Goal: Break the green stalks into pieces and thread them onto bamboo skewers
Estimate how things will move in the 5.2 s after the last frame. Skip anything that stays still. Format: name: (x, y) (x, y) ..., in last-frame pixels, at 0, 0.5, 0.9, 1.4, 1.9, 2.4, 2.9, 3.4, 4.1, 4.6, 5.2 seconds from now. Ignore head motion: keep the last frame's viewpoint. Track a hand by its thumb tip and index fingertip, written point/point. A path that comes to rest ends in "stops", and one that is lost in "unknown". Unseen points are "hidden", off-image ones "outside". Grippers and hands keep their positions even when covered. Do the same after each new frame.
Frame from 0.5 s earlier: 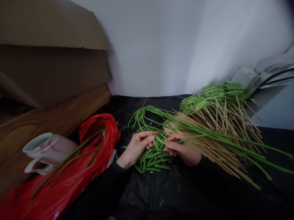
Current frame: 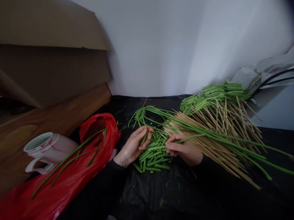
long green stalk: (182, 141) (180, 138) (176, 136) (179, 143) (178, 143) (178, 135) (179, 141) (177, 140) (178, 141) (174, 136) (173, 140)
left hand: (149, 129)/(152, 131) (164, 151)/(161, 157) (165, 154)/(162, 156) (156, 135)/(155, 140) (155, 135)/(156, 143) (162, 148)/(160, 150) (158, 139)/(158, 138) (162, 150)/(165, 140) (161, 142)/(161, 138) (164, 148)/(160, 138) (164, 147)/(164, 155)
right hand: (165, 145)/(167, 147) (165, 144)/(167, 144) (167, 141)/(168, 141) (163, 146)/(165, 144) (163, 148)/(164, 148) (170, 138)/(172, 139) (167, 142)/(170, 142) (168, 141)/(170, 142) (165, 144)/(168, 146) (169, 137)/(169, 138) (164, 148)/(164, 148)

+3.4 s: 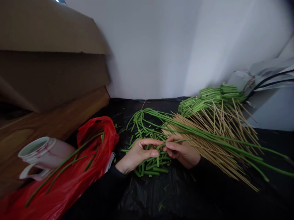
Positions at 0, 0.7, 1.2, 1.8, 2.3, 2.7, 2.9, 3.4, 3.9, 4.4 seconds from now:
long green stalk: (175, 142) (176, 144) (172, 138) (172, 143) (169, 145) (167, 146) (167, 147) (160, 151) (140, 143) hidden
left hand: (161, 153)/(163, 143) (159, 145)/(159, 141) (162, 151)/(158, 140) (163, 150)/(163, 158) (164, 159)/(161, 161) (145, 131)/(145, 135) (146, 131)/(147, 138) (163, 154)/(157, 157) (145, 131)/(144, 139) (144, 134)/(146, 135)
right hand: (166, 144)/(168, 145) (163, 147)/(166, 149) (167, 140)/(168, 141) (162, 151)/(162, 151) (166, 143)/(167, 145) (164, 146)/(167, 147) (162, 149)/(164, 148) (163, 152)/(162, 154) (164, 145)/(164, 152) (193, 130)/(197, 132)

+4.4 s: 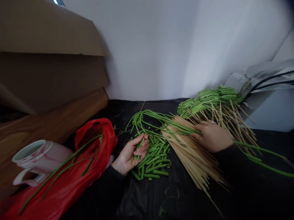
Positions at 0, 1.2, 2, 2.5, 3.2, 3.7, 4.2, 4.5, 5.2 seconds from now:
long curved green stalk: (198, 131) (215, 77) (190, 108) (190, 111) (187, 112) (188, 113) (185, 114) (185, 116) (188, 118)
left hand: (143, 136)/(145, 138) (143, 136)/(145, 138) (172, 152)/(171, 159) (159, 140)/(161, 142) (159, 145)/(161, 150) (133, 121)/(130, 127) (162, 143)/(163, 156) (165, 148)/(164, 155) (161, 141)/(160, 144)
right hand: (192, 132)/(196, 134) (218, 77)/(216, 84) (187, 110)/(186, 112) (176, 123)/(175, 129) (174, 125)/(173, 130) (177, 123)/(176, 130) (169, 132)/(168, 137) (173, 127)/(175, 130) (174, 128)/(176, 132)

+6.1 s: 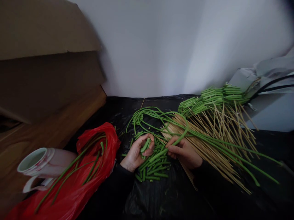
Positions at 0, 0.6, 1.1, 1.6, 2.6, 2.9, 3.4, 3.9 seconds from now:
long curved green stalk: (187, 130) (185, 129) (184, 133) (184, 132) (185, 130) (181, 133) (183, 133) (177, 134)
left hand: (149, 135)/(153, 141) (164, 151)/(161, 153) (153, 137)/(151, 140) (149, 138)/(145, 144) (165, 151)/(162, 152) (152, 139)/(152, 142) (146, 136)/(146, 139) (168, 157)/(166, 164)
right hand: (168, 147)/(168, 149) (175, 137)/(175, 139) (167, 147)/(167, 145) (173, 141)/(173, 145) (180, 136)/(182, 139) (170, 148)/(171, 146) (176, 147)/(179, 149) (169, 152)/(171, 152)

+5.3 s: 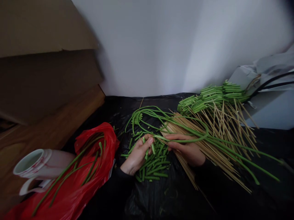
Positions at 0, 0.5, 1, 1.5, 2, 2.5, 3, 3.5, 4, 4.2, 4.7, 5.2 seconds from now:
long curved green stalk: (195, 140) (194, 142) (194, 143) (192, 143) (192, 143) (190, 135) (189, 135) (193, 139) (194, 133) stops
left hand: (155, 138)/(153, 143) (152, 135)/(151, 142) (150, 135)/(150, 140) (149, 140)/(157, 139) (150, 140)/(153, 143) (149, 133)/(151, 130) (154, 138)/(158, 146) (163, 152)/(163, 152) (155, 141)/(154, 142) (155, 140)/(153, 141) (155, 147)/(159, 139) (146, 132)/(148, 136)
right hand: (169, 144)/(166, 138) (165, 151)/(161, 143) (163, 152)/(159, 145) (167, 149)/(162, 144) (164, 153)/(160, 148) (177, 133)/(172, 135) (174, 138)/(170, 141) (165, 147)/(163, 146) (167, 144)/(170, 147) (165, 146)/(168, 147) (166, 145)/(169, 148) (167, 145)/(170, 148)

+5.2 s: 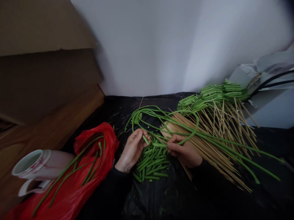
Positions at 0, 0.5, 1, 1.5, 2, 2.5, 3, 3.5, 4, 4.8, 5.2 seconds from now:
long curved green stalk: (194, 132) (188, 127) (184, 127) (191, 133) (186, 134) (182, 130) (182, 130) (178, 135) (177, 137) (176, 142) (175, 142)
left hand: (145, 132)/(148, 136) (164, 160)/(163, 157) (165, 157)/(163, 156) (157, 141)/(154, 146) (152, 138)/(155, 142) (166, 159)/(162, 158) (165, 154)/(163, 155) (147, 136)/(146, 142) (167, 165)/(164, 162) (165, 159)/(165, 160) (166, 161)/(164, 159)
right hand: (167, 145)/(170, 148) (169, 144)/(170, 146) (171, 139)/(172, 142) (166, 148)/(167, 148) (163, 153)/(163, 152) (175, 139)/(176, 140) (173, 140)/(174, 142) (165, 151)/(167, 152) (174, 145)/(173, 144) stops

